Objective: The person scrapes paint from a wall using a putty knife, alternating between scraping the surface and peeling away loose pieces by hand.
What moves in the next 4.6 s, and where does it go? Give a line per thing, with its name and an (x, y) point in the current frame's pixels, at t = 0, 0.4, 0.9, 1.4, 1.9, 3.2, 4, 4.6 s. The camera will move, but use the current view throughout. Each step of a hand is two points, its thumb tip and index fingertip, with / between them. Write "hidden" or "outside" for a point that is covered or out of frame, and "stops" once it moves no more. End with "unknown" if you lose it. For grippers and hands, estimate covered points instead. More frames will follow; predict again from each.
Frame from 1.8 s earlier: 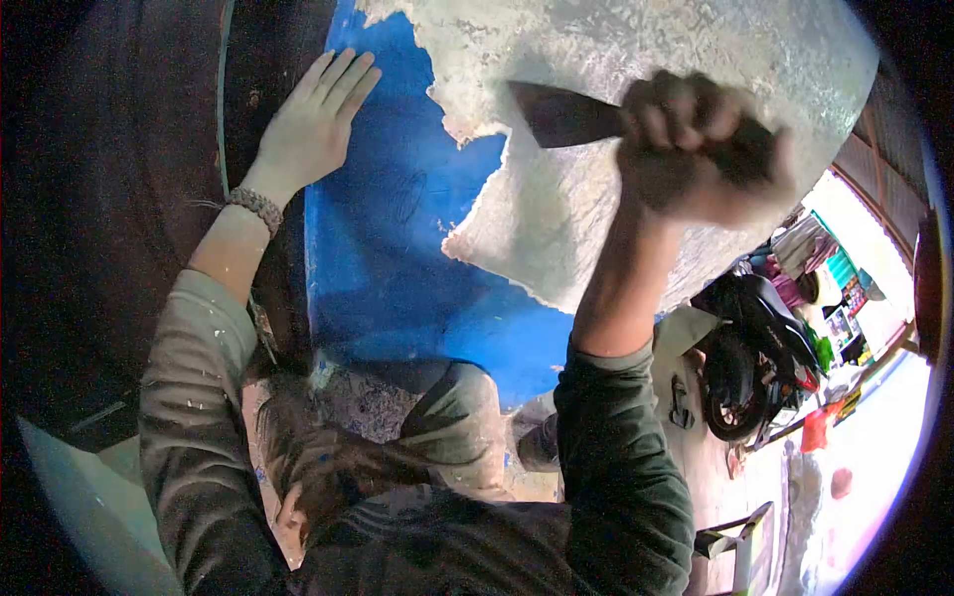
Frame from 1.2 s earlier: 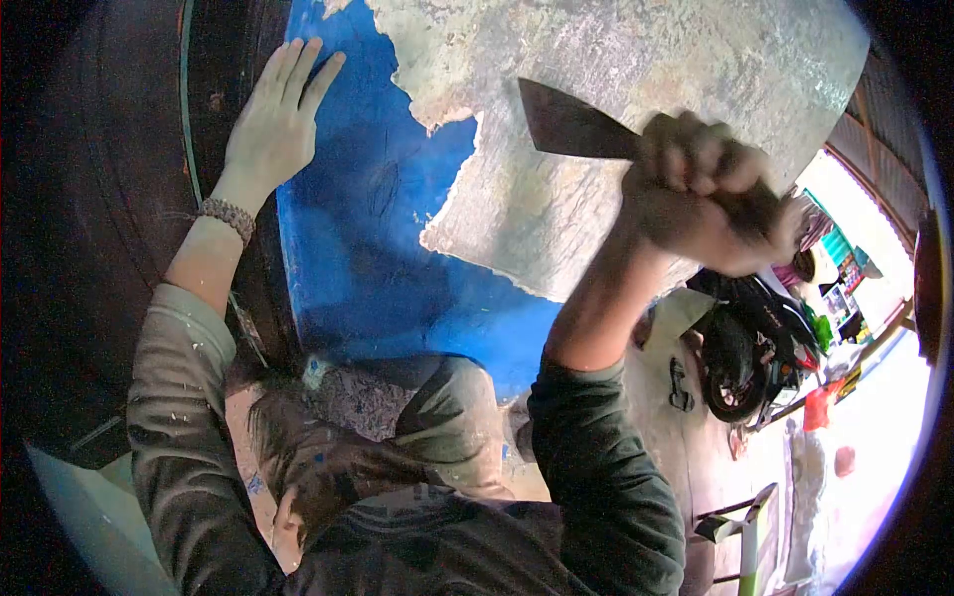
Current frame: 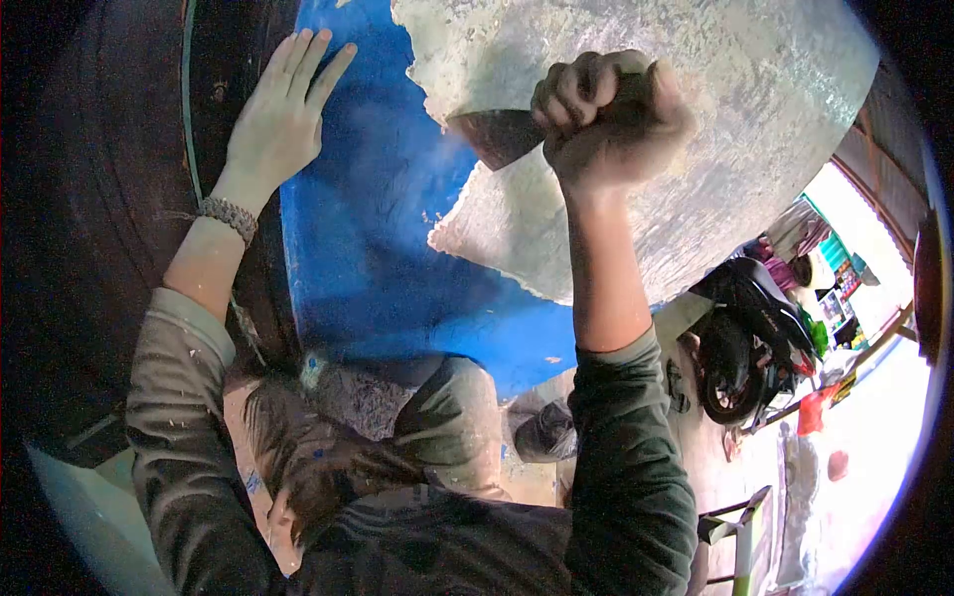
metal putty knife: (529, 128) (609, 159) (570, 180) (567, 203) (599, 176) (568, 110) (536, 132) (541, 168)
left hand: (310, 100)/(350, 37) (309, 95)/(349, 39) (307, 95)/(348, 36) (304, 92)/(351, 32) (308, 98)/(355, 39) (316, 104)/(338, 53) stops
right hand: (683, 64)/(618, 88) (770, 189)/(716, 205) (733, 216)/(663, 207) (710, 270)/(653, 258) (734, 212)/(671, 211) (678, 31)/(623, 61) (688, 37)/(633, 41) (720, 166)/(653, 182)

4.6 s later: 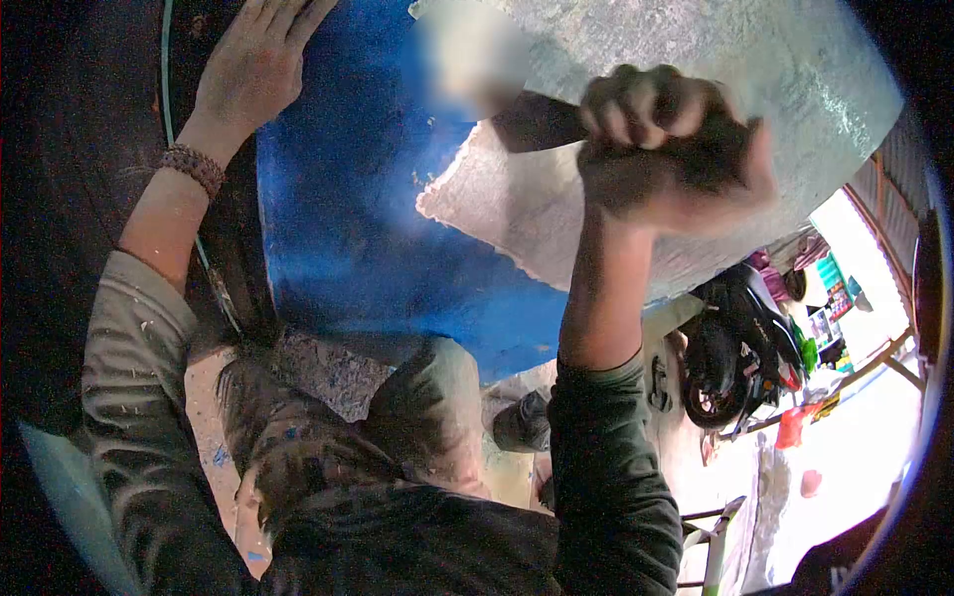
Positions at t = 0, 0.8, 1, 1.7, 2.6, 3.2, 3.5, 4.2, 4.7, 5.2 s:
metal putty knife: (569, 122) (523, 180) (557, 144) (521, 119) (488, 411) (458, 379) (491, 376) (555, 363) (567, 269) (704, 133)
left hand: (303, 36)/outside (299, 31)/outside (303, 33)/outside (297, 36)/outside (421, 263)/(441, 229) (466, 257)/(482, 217) (572, 189)/(616, 149) (522, 265)/(551, 236) (572, 285)/(567, 296) (715, 152)/(678, 175)
right hand: (781, 155)/(708, 157) (705, 210)/(619, 210) (732, 166)/(668, 186) (675, 64)/(612, 97) (557, 378)/(528, 388) (488, 433)/(457, 417) (484, 426)/(471, 404) (552, 393)/(535, 371) (558, 325)/(566, 291) (694, 200)/(682, 161)

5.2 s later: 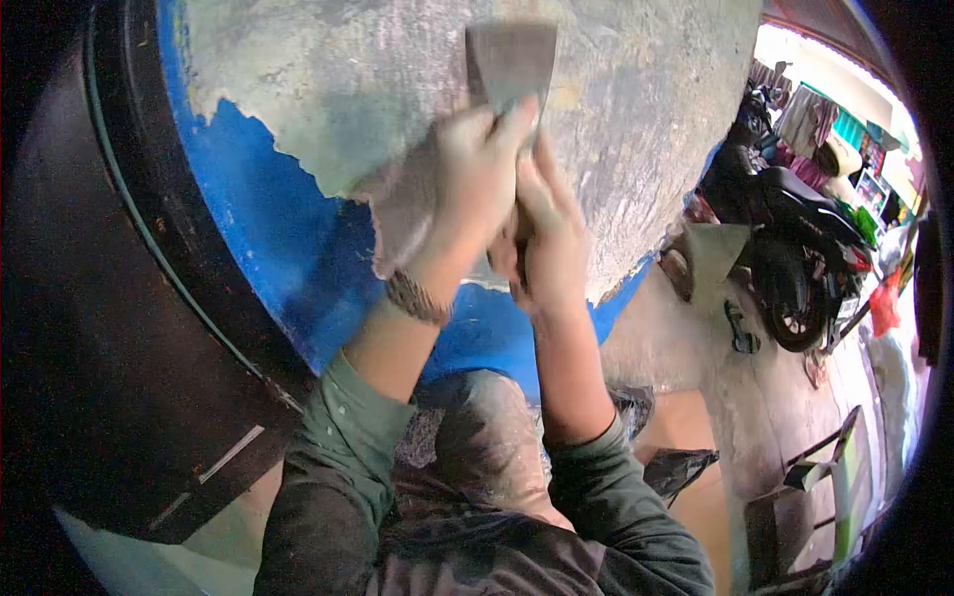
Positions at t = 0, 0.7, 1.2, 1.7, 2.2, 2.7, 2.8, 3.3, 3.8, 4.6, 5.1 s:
metal putty knife: (514, 92) (522, 25) (448, 418) (505, 369) (486, 257) (488, 255) (495, 206) (484, 374) (429, 312) (397, 295) (408, 290)
left hand: (530, 102)/(524, 144) (551, 49)/(543, 98) (496, 165)/(480, 110) (463, 276)/(454, 236) (507, 322)/(512, 283) (505, 317)/(514, 281) (519, 277)/(523, 239) (373, 338)/(346, 322) (410, 311)/(444, 312) (397, 299)/(424, 313) (409, 297)/(434, 311)
right hand: (528, 162)/(527, 128) (540, 91)/(525, 60) (456, 442)/(460, 423) (510, 407)/(512, 377) (509, 339)/(502, 307) (512, 330)/(506, 304) (518, 297)/(506, 266) (494, 401)/(494, 371) (456, 348)/(449, 322) (427, 343)/(426, 317) (428, 344)/(433, 320)

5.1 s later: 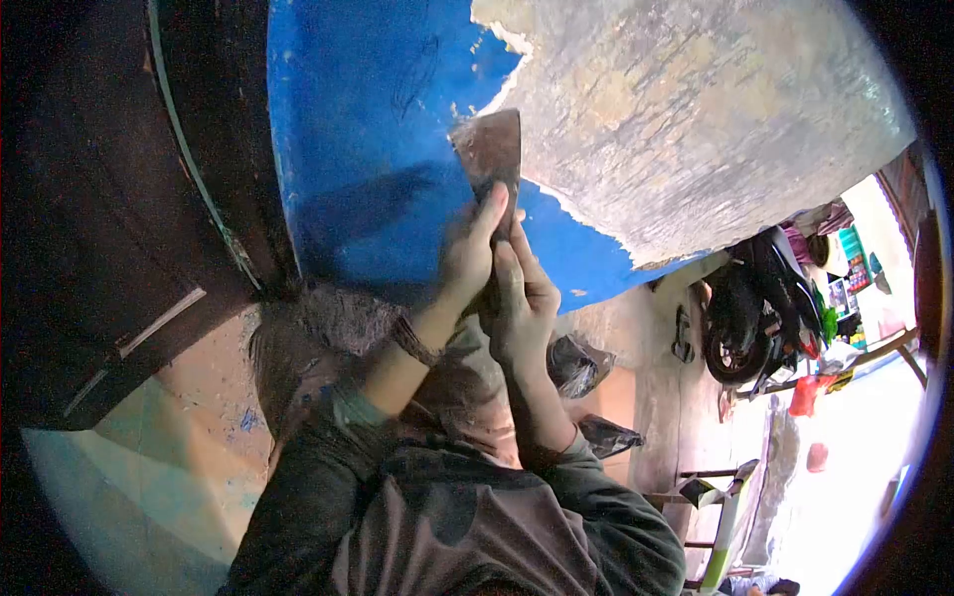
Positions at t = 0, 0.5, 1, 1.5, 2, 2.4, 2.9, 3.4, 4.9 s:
metal putty knife: (495, 176) (479, 143) (513, 219) (492, 198) (498, 153) (508, 169) (517, 158) (508, 131) (496, 180)
left hand: (496, 185)/(516, 214) (476, 152)/(497, 180) (505, 236)/(521, 249) (487, 200)/(490, 234) (498, 171)/(496, 211) (501, 184)/(504, 217) (522, 170)/(518, 220) (512, 147)/(503, 195) (492, 186)/(487, 228)
right hand: (502, 251)/(506, 222) (488, 226)/(494, 188) (521, 280)/(514, 242) (487, 256)/(488, 219) (494, 237)/(489, 197) (515, 250)/(512, 207) (514, 245)/(505, 207) (506, 221)/(508, 179) (494, 236)/(492, 193)

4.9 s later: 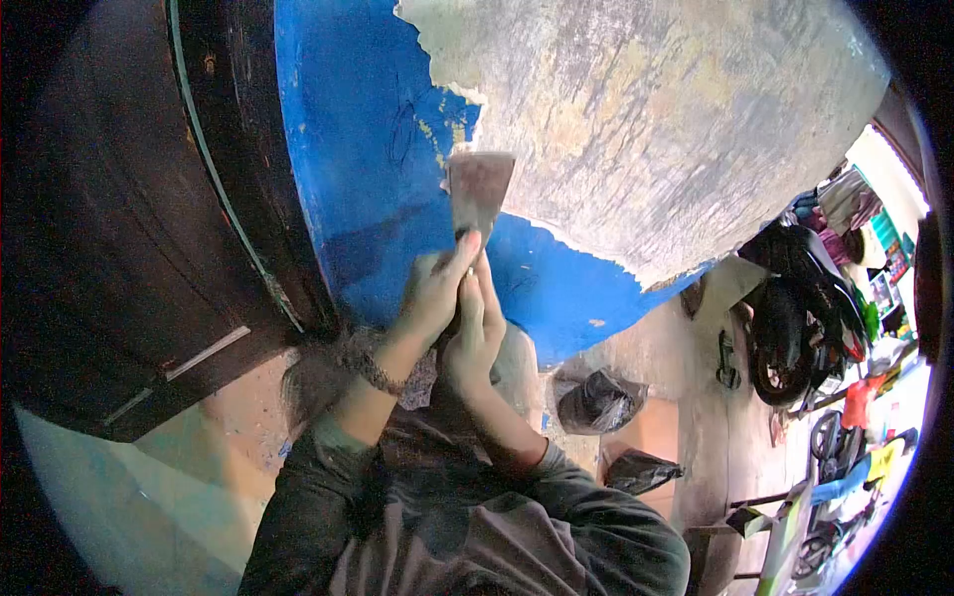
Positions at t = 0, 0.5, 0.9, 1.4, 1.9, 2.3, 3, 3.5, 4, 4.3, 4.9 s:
metal putty knife: (475, 218) (467, 205) (437, 262) (467, 211) (477, 216) (483, 223) (493, 191) (483, 199) (493, 124) (485, 199) (482, 203)
left hand: (472, 224)/(477, 262) (460, 220)/(463, 258) (426, 279)/(440, 298) (442, 273)/(448, 287) (453, 275)/(462, 291) (461, 279)/(478, 289) (464, 253)/(480, 261) (456, 249)/(476, 272) (455, 199)/(477, 225) (460, 251)/(477, 271) (450, 267)/(462, 290)
right hand: (472, 265)/(474, 229) (462, 270)/(463, 232) (492, 274)/(494, 261) (467, 179)/(431, 210) (471, 193)/(443, 226) (475, 195)/(452, 229) (484, 169)/(457, 200) (471, 171)/(448, 199) (485, 95)/(450, 136) (477, 167)/(449, 203) (471, 183)/(445, 222)

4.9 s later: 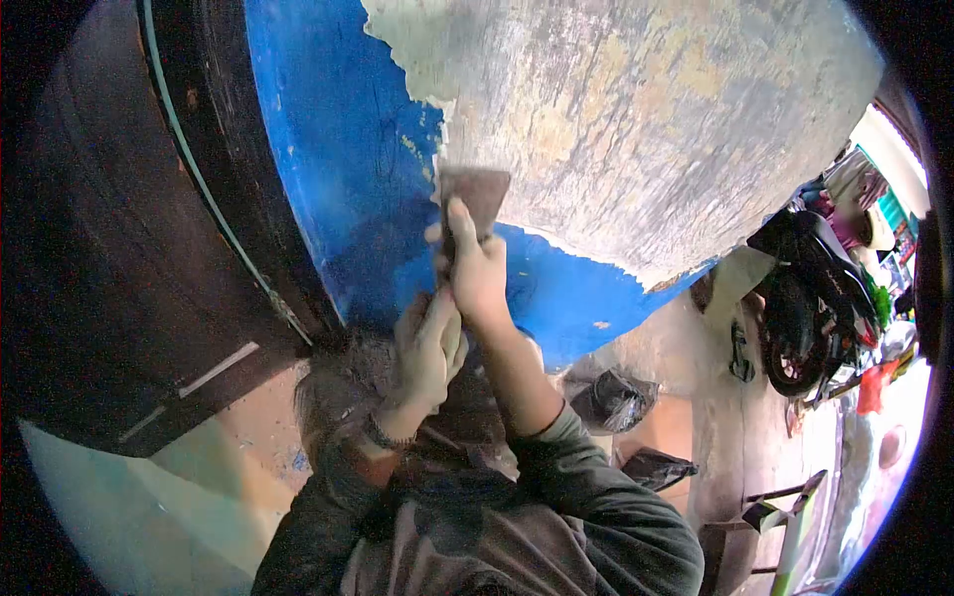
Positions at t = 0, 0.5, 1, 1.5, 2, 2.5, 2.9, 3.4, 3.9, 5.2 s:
metal putty knife: (470, 216) (465, 218) (464, 138) (466, 215) (461, 212) (458, 226) (491, 254) (407, 262) (507, 247) (496, 249)
left hand: (441, 283)/(455, 304) (436, 273)/(452, 296) (425, 217)/(436, 261) (437, 274)/(454, 303) (439, 269)/(450, 302) (441, 280)/(466, 278) (365, 243)/(379, 265) (385, 250)/(402, 264) (496, 238)/(514, 248) (487, 247)/(502, 266)
right hand: (457, 197)/(435, 237) (450, 197)/(433, 230) (450, 122)/(425, 154) (451, 189)/(430, 226) (454, 188)/(426, 226) (442, 230)/(426, 250) (486, 273)/(472, 293) (425, 317)/(418, 286) (518, 294)/(513, 259) (509, 299)/(520, 270)

